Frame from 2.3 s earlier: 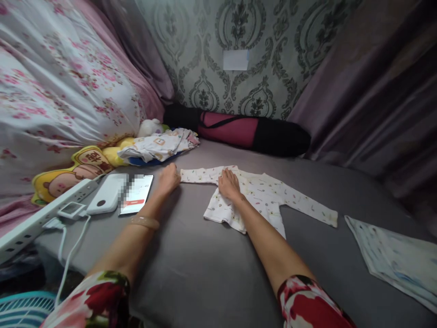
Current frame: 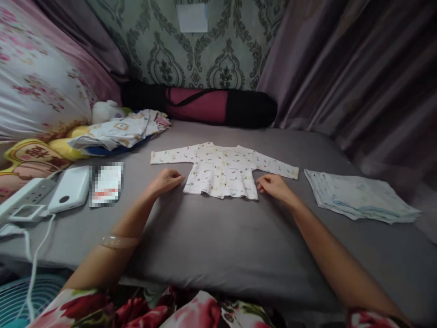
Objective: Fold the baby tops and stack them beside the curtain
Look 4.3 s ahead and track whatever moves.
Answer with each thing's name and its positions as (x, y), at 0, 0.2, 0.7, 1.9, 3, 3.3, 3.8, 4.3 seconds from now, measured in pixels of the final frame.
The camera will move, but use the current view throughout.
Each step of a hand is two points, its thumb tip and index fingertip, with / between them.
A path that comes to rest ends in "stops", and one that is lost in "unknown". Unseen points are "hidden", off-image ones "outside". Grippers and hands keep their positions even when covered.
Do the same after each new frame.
left hand: (184, 178)/(180, 185) (188, 180)/(184, 183) (255, 199)/(254, 194) (259, 200)/(263, 204) (185, 167)/(187, 168) (191, 164)/(190, 170) (193, 162)/(192, 164) (203, 171)/(205, 168)
right hand: (257, 180)/(255, 185) (258, 191)/(260, 200) (253, 186)/(260, 195) (264, 166)/(258, 167) (189, 191)/(187, 192) (186, 191)/(184, 191) (188, 183)/(182, 183) (226, 169)/(224, 163)

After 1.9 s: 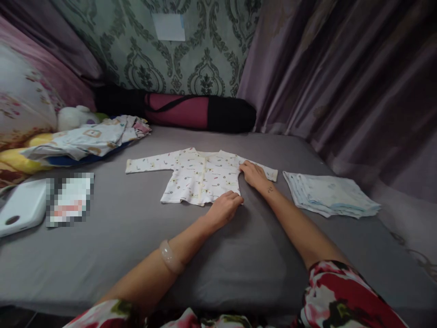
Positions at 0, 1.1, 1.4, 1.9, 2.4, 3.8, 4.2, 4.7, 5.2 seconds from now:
left hand: (238, 203)/(243, 208) (164, 174)/(167, 174) (170, 171)/(170, 177) (172, 168)/(172, 170) (183, 177)/(185, 174) (189, 210)/(200, 211) (181, 194)/(193, 185) (199, 205)/(206, 197) (198, 204)/(204, 198)
right hand: (245, 170)/(239, 171) (166, 199)/(165, 200) (163, 199)/(161, 200) (166, 190)/(160, 191) (206, 174)/(206, 168) (200, 196)/(199, 202) (193, 209)/(190, 193) (212, 185)/(215, 174) (222, 170)/(230, 166)

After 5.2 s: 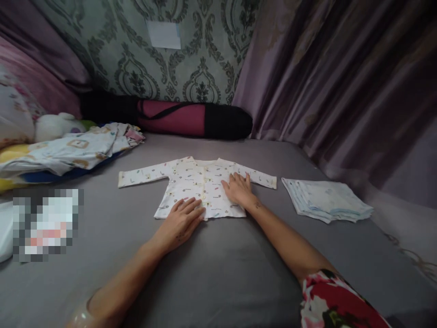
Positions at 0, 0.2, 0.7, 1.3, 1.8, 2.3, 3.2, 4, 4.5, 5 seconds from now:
left hand: (201, 219)/(206, 211) (201, 218)/(205, 213) (186, 204)/(190, 199) (163, 200)/(159, 206) (162, 205)/(158, 204) (153, 202)/(153, 202) (196, 204)/(193, 189) (213, 199)/(210, 185) (219, 177)/(221, 176) (237, 174)/(237, 166)
right hand: (223, 180)/(230, 175) (223, 169)/(230, 164) (208, 165)/(215, 158) (175, 168)/(180, 160) (170, 168)/(180, 160) (169, 175)/(178, 164) (211, 200)/(213, 185) (212, 190)/(213, 179) (270, 174)/(271, 173) (271, 168)/(273, 170)

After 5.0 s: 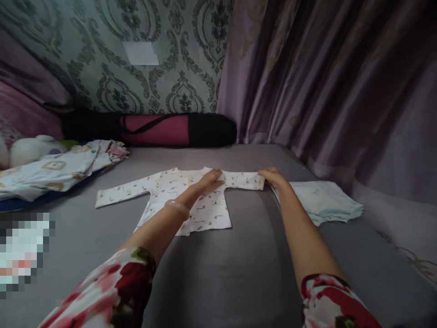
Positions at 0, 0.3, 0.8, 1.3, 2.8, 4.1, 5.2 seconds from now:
white patterned baby top: (188, 199) (188, 198) (188, 200) (188, 200) (191, 200) (188, 200) (189, 190)
left hand: (223, 182)/(223, 173) (227, 187)/(222, 172) (228, 189)/(224, 171) (201, 171)/(198, 166) (185, 178)/(191, 173) (142, 173)/(143, 173) (104, 190)/(96, 192)
right hand: (257, 173)/(259, 174) (259, 165)/(258, 165) (234, 150)/(233, 150) (209, 153)/(209, 153) (207, 177)/(217, 170) (177, 183)/(181, 173) (123, 254)/(92, 249)

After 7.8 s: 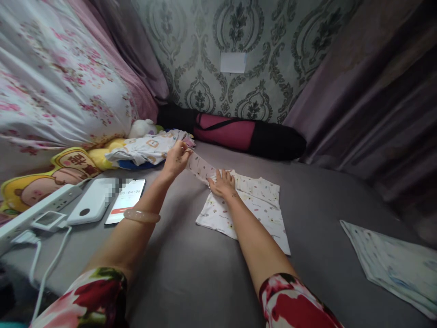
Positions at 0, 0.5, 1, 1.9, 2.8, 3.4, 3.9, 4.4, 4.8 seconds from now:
left hand: (190, 151)/(189, 151) (216, 147)/(216, 147) (219, 169)/(222, 165) (221, 172)/(218, 175) (232, 184)/(227, 175) (229, 188)/(227, 176) (230, 194)/(225, 184) (227, 194)/(225, 185) (224, 190)/(227, 184)
right hand: (209, 178)/(218, 171) (237, 171)/(231, 171) (251, 178)/(246, 179) (255, 182)/(254, 174) (238, 186)/(241, 178) (238, 185)/(242, 178) (244, 189)/(248, 181) (260, 189)/(268, 183) (254, 180)/(257, 175)

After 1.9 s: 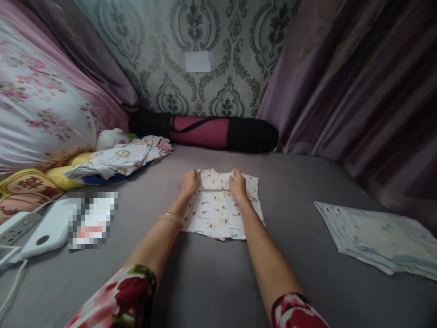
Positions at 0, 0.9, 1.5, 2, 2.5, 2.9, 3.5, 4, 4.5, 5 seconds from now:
left hand: (199, 172)/(197, 176) (211, 183)/(207, 175) (208, 187)/(206, 176) (209, 194)/(205, 184) (205, 193)/(205, 185) (202, 190)/(205, 184) (196, 190)/(196, 184) (192, 189)/(193, 188) (195, 189)/(199, 179) (206, 191)/(205, 180)
right hand: (233, 178)/(232, 169) (217, 184)/(220, 175) (217, 182)/(221, 175) (223, 186)/(227, 178) (239, 183)/(247, 177) (232, 176)/(235, 170) (216, 179)/(217, 169) (194, 178)/(198, 171) (217, 174)/(223, 169) (233, 179)/(236, 172)

